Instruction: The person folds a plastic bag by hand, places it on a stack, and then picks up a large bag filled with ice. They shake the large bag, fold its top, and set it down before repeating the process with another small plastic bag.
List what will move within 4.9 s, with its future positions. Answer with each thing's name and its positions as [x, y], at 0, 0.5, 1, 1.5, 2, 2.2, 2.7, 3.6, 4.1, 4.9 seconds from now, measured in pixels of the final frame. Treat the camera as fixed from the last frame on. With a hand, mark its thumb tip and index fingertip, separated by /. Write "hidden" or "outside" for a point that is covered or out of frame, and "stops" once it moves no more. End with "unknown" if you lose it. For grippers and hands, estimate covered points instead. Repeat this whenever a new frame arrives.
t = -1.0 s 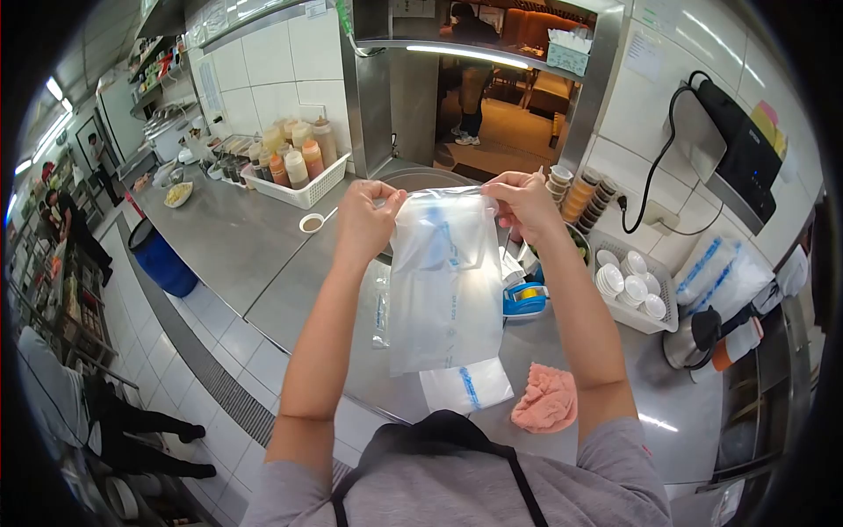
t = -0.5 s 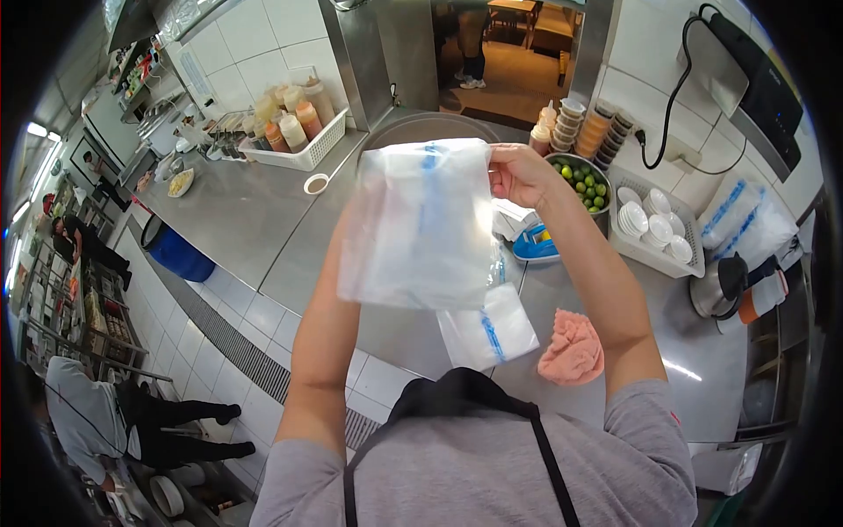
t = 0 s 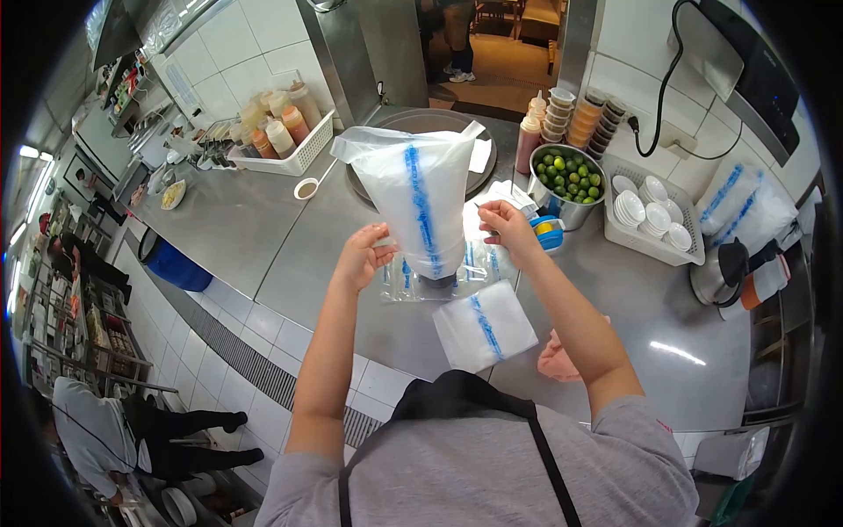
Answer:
clear plastic bag with blue stripe: hidden hidden hidden hidden hidden hidden hidden hidden [451, 297] [398, 331]
folded stack of plastic bags: [485, 327] [485, 327] [485, 327] [482, 324] [467, 329] [462, 331] [464, 329] [459, 334] [457, 350] [457, 350]
left hand: [384, 226]/[391, 227] [429, 254]/[420, 211] [439, 271]/[423, 233] [465, 358]/[466, 336] [457, 363]/[454, 323] [440, 375]/[451, 348] [437, 312]/[433, 302] [442, 337]/[442, 311] [429, 282]/[427, 276] [409, 275]/[403, 273]
right hand: [478, 217]/[478, 210] [423, 260]/[452, 185] [433, 275]/[447, 212] [511, 334]/[507, 328] [489, 328]/[490, 319] [495, 367]/[497, 355] [532, 303]/[532, 292] [481, 305]/[483, 304] [489, 281]/[487, 267] [477, 280]/[474, 272]

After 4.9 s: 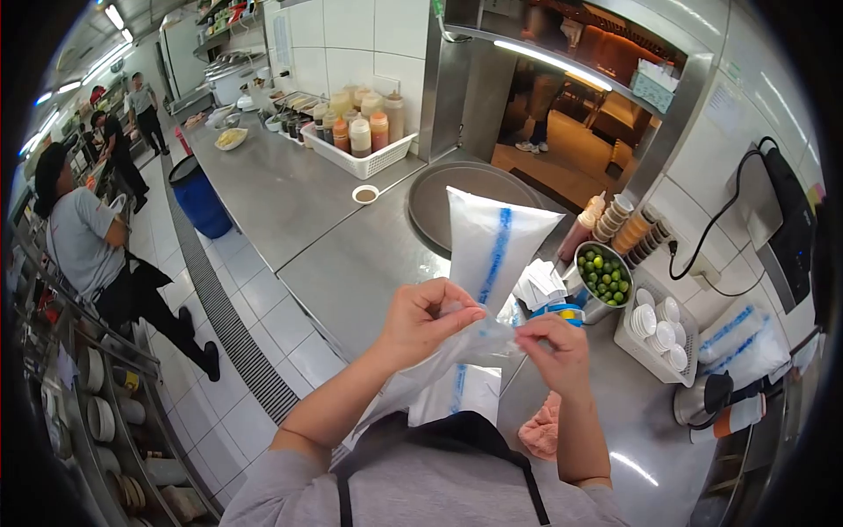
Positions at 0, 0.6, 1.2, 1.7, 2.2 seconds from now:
clear plastic bag with blue stripe: [441, 358] [470, 380] [493, 328] [492, 293] [475, 230]
left hand: [474, 314]/[468, 310] [442, 319]/[429, 334] [485, 238]/[481, 240] [469, 193]/[475, 203] [459, 234]/[465, 232]
right hand: [522, 339]/[523, 330] [551, 387]/[556, 382] [574, 259]/[572, 266] [544, 215]/[537, 216] [522, 256]/[512, 258]

